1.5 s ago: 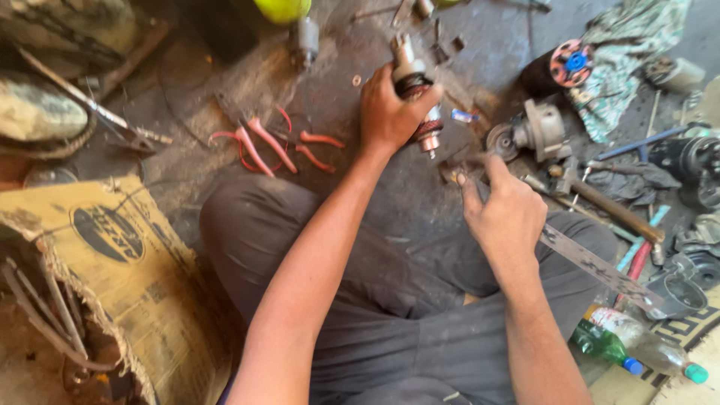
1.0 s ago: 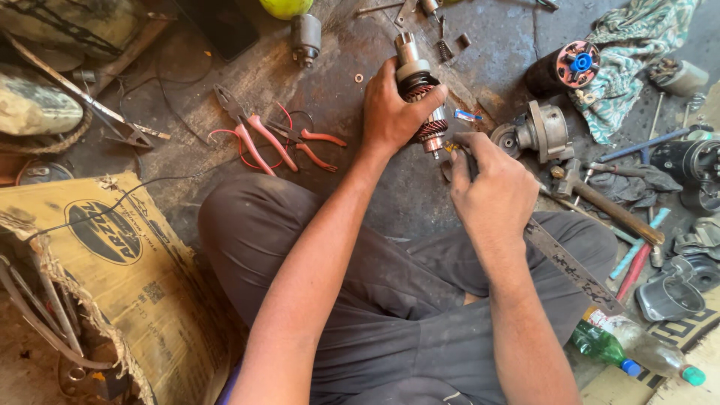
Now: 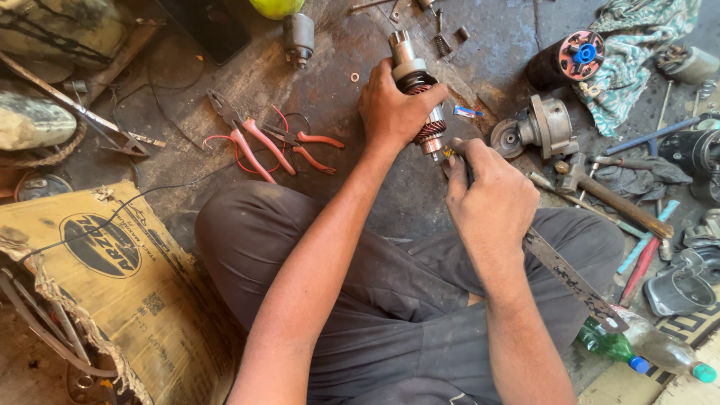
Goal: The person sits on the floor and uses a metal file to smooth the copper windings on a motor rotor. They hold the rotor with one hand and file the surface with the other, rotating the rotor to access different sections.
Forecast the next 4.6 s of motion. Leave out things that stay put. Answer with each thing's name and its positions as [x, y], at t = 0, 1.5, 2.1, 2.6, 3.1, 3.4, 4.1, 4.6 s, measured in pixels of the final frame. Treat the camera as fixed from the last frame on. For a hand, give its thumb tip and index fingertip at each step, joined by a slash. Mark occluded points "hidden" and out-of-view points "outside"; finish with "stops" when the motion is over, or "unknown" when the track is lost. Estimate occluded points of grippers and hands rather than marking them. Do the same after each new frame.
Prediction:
long flat metal saw blade: [533, 242] [514, 232] [517, 227] [499, 229] [538, 238] [533, 233] [535, 227] [528, 233]
right hand: [454, 157]/[460, 152] [446, 153]/[449, 157] [446, 152]/[450, 155] [446, 149]/[448, 151] [472, 151]/[482, 139] [456, 156]/[462, 150] [447, 146]/[453, 146] [448, 150]/[452, 149]

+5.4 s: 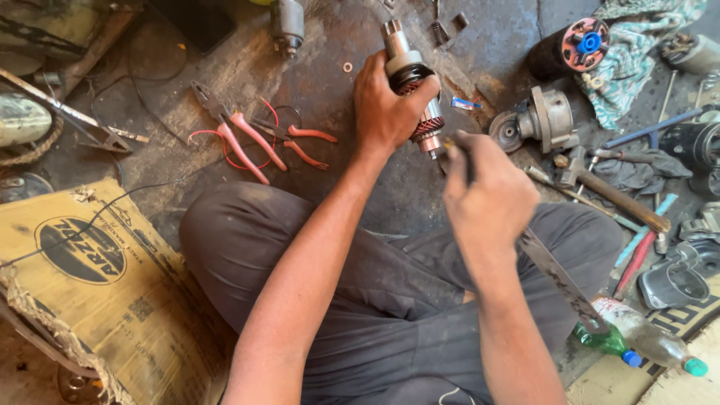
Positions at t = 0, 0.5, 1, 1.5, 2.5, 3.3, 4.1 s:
left hand: [434, 77]/[403, 64] [434, 80]/[404, 67] [434, 78]/[404, 66] [436, 76]/[405, 63] [439, 72]/[389, 26] [451, 73]/[452, 76] [450, 75]/[450, 77]
right hand: [452, 146]/[458, 137] [450, 152]/[456, 151] [447, 152]/[454, 149] [443, 148]/[446, 146] [464, 156]/[477, 137] [449, 148]/[459, 141] [445, 150]/[456, 145]

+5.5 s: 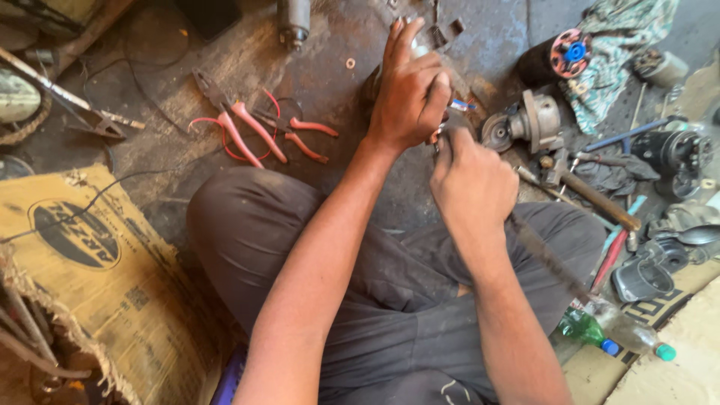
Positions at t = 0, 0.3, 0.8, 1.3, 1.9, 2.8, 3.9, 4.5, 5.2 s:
long flat metal saw blade: [515, 220] [484, 211] [600, 181] [540, 227] [511, 233] [559, 237] [497, 231] [547, 245] [533, 216]
left hand: [445, 76]/[444, 85] [447, 81]/[447, 85] [446, 89]/[452, 91] [444, 89]/[448, 92] [445, 89]/[451, 91] [434, 95]/[444, 82] [435, 92]/[441, 85] [428, 94]/[440, 76] [432, 94]/[439, 69]
right hand: [444, 138]/[452, 140] [509, 155]/[539, 124] [589, 167]/[543, 166] [456, 138]/[459, 128] [445, 140]/[450, 130] [463, 154]/[467, 143] [444, 136]/[444, 128] [452, 183]/[456, 167] [454, 126]/[453, 123]

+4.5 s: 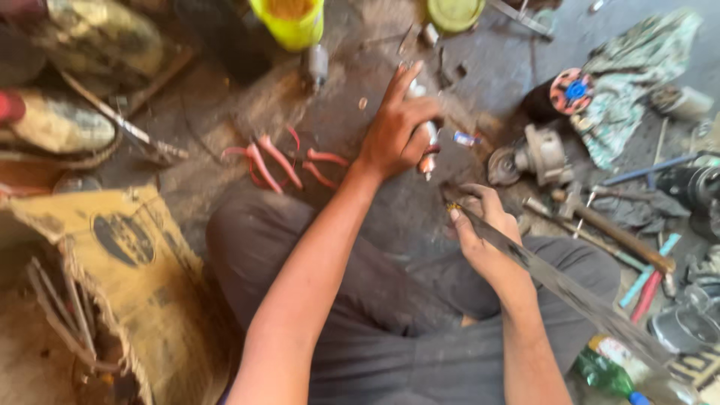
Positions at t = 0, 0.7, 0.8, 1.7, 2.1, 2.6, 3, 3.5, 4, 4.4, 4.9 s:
long flat metal saw blade: [549, 279] [527, 247] [526, 249] [511, 243] [580, 201] [534, 242] [531, 236] [491, 245] [573, 257] [571, 258] [565, 258]
left hand: [427, 131]/[439, 115] [428, 130]/[438, 109] [428, 131]/[438, 109] [428, 129]/[439, 110] [428, 130]/[436, 108] [426, 130]/[436, 107] [429, 128]/[438, 106] [427, 128]/[437, 108] [418, 107]/[435, 86] [247, 56]/[187, 45] [251, 62]/[201, 61]
right hand: [453, 213]/[458, 198] [447, 159]/[448, 156] [447, 159]/[448, 156] [443, 163]/[444, 157] [447, 184]/[445, 178] [444, 158]/[446, 151] [442, 157]/[444, 152] [440, 163]/[442, 160] [482, 206]/[478, 202] [493, 203]/[487, 201] [487, 203]/[481, 202]

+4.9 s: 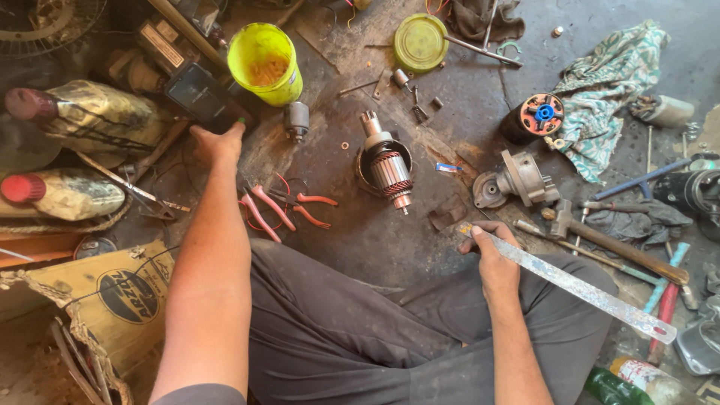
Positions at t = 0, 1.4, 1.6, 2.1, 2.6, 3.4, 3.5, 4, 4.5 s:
long flat metal saw blade: [562, 280] [564, 286] [546, 287] [528, 282] [527, 280] [504, 284] [530, 258] [531, 293] [515, 293]
left hand: [245, 120]/[200, 124] [357, 118]/[327, 116] [421, 147]/[361, 117] [419, 154]/[373, 119] [422, 153]/[374, 118] [420, 153]/[377, 119] [423, 153]/[382, 114] stops
right hand: [477, 230]/[472, 228] [472, 218]/[472, 206] [447, 214]/[454, 196] [424, 206]/[429, 195] [421, 204]/[426, 193] [419, 208]/[421, 199] [416, 227]/[415, 221] [432, 204]/[437, 194] [418, 204]/[424, 195]

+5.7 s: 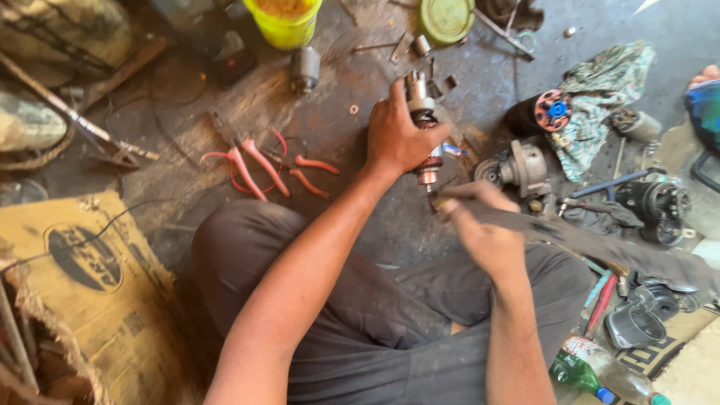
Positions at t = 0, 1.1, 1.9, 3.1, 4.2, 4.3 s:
long flat metal saw blade: [568, 239] [561, 257] [480, 285] [565, 295] [548, 263] [542, 264]
left hand: [443, 122]/[406, 79] [442, 127]/[408, 78] [441, 127]/[406, 80] [442, 118]/[409, 73] [447, 126]/[411, 57] [448, 126]/[411, 56]
right hand: [450, 204]/[448, 197] [445, 177]/[447, 170] [436, 186]/[443, 179] [453, 222]/[458, 209] [449, 178]/[454, 171] [446, 178]/[453, 171]

